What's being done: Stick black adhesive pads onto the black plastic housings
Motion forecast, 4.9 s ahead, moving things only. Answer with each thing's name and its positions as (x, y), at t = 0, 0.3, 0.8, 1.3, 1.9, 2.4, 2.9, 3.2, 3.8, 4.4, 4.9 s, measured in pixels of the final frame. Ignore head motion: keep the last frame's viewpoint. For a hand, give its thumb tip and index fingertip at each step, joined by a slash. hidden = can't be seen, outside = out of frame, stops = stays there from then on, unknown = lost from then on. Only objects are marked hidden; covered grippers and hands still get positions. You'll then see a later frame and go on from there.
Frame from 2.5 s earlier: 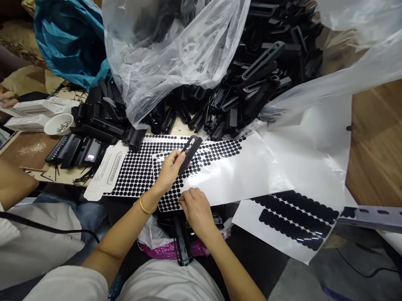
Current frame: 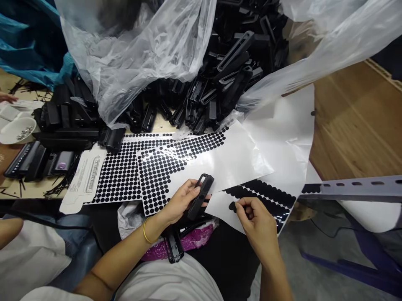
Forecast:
black slotted plastic housing: (200, 196) (204, 204) (199, 206) (199, 206) (196, 208) (195, 206) (184, 218) (184, 218) hidden hidden hidden
black ribbed plastic housing: hidden hidden hidden hidden hidden hidden hidden hidden (162, 147) (193, 181) (195, 183)
black oblong adhesive pad: (234, 207) (224, 206) (215, 190) (214, 192) (208, 193) hidden hidden hidden hidden hidden hidden
left hand: (202, 186)/(202, 186) (208, 192)/(209, 193) (204, 195)/(207, 194) (204, 196)/(207, 194) (207, 197)/(205, 192) (204, 196)/(203, 192) (173, 145)/(169, 138) (152, 122)/(151, 117) (167, 157)/(170, 150) (190, 182)/(196, 180) (192, 184)/(197, 184)
right hand: (238, 202)/(238, 208) (231, 200)/(235, 200) (217, 190)/(223, 188) (217, 191)/(221, 190) (212, 191)/(217, 190) (210, 190)/(210, 182) (216, 192)/(214, 191) (191, 193)/(188, 196) (172, 196)/(170, 203) (199, 178)/(199, 183) (200, 181)/(200, 185)

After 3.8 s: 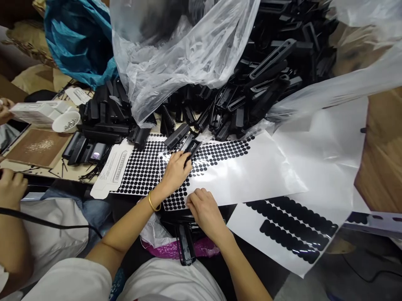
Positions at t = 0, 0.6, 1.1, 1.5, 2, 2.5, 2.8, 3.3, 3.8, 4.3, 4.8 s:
black ribbed plastic housing: (185, 150) (214, 188) (216, 190) (216, 192) (220, 188) (242, 200) (239, 198) (229, 197) (229, 197) (227, 196) (230, 191)
black oblong adhesive pad: hidden hidden hidden hidden hidden (268, 228) (256, 228) (230, 204) (227, 206) (226, 207) hidden
left hand: (189, 160)/(192, 154) (212, 188)/(217, 187) (213, 191)/(218, 192) (213, 192)/(219, 193) (218, 186)/(221, 189) (242, 197)/(244, 202) (236, 199)/(241, 199) (226, 200)/(230, 198) (225, 200)/(231, 197) (229, 215)/(233, 185) (230, 210)/(233, 183)
right hand: (189, 199)/(188, 206) (221, 186)/(220, 191) (222, 189)/(221, 194) (223, 190)/(221, 196) (254, 205)/(254, 204) (266, 225)/(266, 221) (260, 223)/(259, 229) (232, 203)/(234, 207) (231, 206)/(231, 210) (230, 206)/(230, 211) (229, 213)/(231, 204)

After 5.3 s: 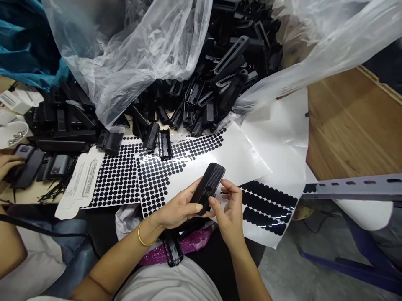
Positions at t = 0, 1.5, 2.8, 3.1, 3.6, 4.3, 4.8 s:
black ribbed plastic housing: (208, 187) (197, 182) (195, 180) (198, 181) stops
left hand: (206, 207)/(211, 177) (201, 197)/(190, 171) (198, 194)/(189, 170) (201, 195)/(195, 170) (202, 194)/(197, 171) (201, 197)/(204, 175) (200, 199)/(202, 175)
right hand: (212, 196)/(220, 180) (202, 193)/(202, 193) (199, 188)/(200, 189) (201, 187)/(203, 192) (204, 190)/(205, 191) (206, 190)/(217, 191) (208, 188)/(213, 189)

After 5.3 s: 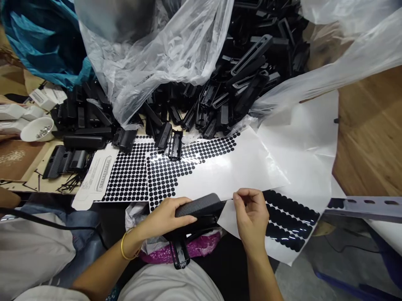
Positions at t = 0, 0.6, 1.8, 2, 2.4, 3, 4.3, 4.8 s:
black ribbed plastic housing: (175, 145) (178, 146) (196, 186) (204, 193) (252, 202) (232, 203) (213, 196) (211, 192)
black oblong adhesive pad: hidden hidden hidden hidden (261, 224) (240, 220) (213, 206) (213, 204)
left hand: (197, 216)/(198, 208) (179, 148)/(177, 154) (196, 183)/(196, 189) (204, 188)/(205, 193) (252, 195)/(249, 204) (233, 204)/(235, 198) (215, 209)/(217, 190) (219, 207)/(214, 190)
right hand: (234, 192)/(236, 192) (178, 184)/(176, 185) (202, 187)/(204, 192) (227, 195)/(230, 199) (259, 221)/(261, 218) (247, 216)/(254, 216) (218, 207)/(226, 210) (216, 205)/(222, 209)

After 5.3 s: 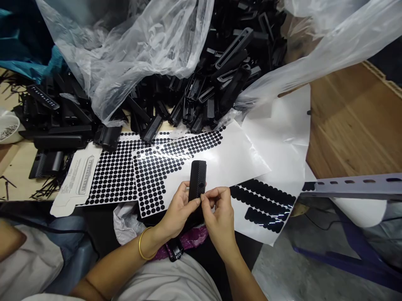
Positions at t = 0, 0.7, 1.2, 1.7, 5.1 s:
black ribbed plastic housing: (197, 183) (201, 183) (200, 185) (190, 212) hidden
left hand: (205, 195)/(199, 186) (205, 197)/(203, 185) (207, 198)/(203, 185) (185, 220)/(192, 209) (152, 131)/(147, 117)
right hand: (205, 194)/(209, 198) (209, 196)/(213, 182) (225, 196)/(232, 182) (215, 213)/(212, 214) (205, 237)/(195, 219)

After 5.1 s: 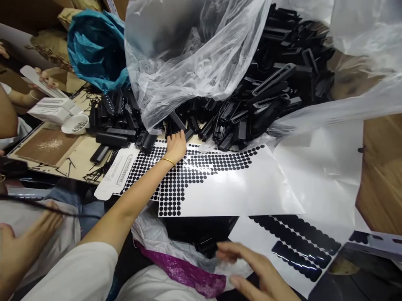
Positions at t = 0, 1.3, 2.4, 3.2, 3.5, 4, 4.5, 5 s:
black ribbed plastic housing: (185, 136) (212, 204) (263, 256) (262, 241) (247, 224) (238, 218) (236, 217) (234, 215)
black oblong adhesive pad: hidden hidden (276, 250) (275, 253) (247, 238) (234, 230) (230, 227) (230, 227)
left hand: (183, 144)/(181, 131) (210, 194)/(209, 199) (260, 241)/(250, 246) (251, 233)/(251, 223) (240, 223)/(241, 209) (234, 219)/(235, 206) (236, 217)/(233, 203) (237, 233)/(230, 199)
right hand: (226, 259)/(215, 237) (215, 202)/(213, 207) (271, 248)/(273, 239) (279, 250)/(280, 251) (252, 235)/(253, 237) (238, 226)/(242, 230) (234, 227)/(237, 230) (234, 226)/(236, 231)

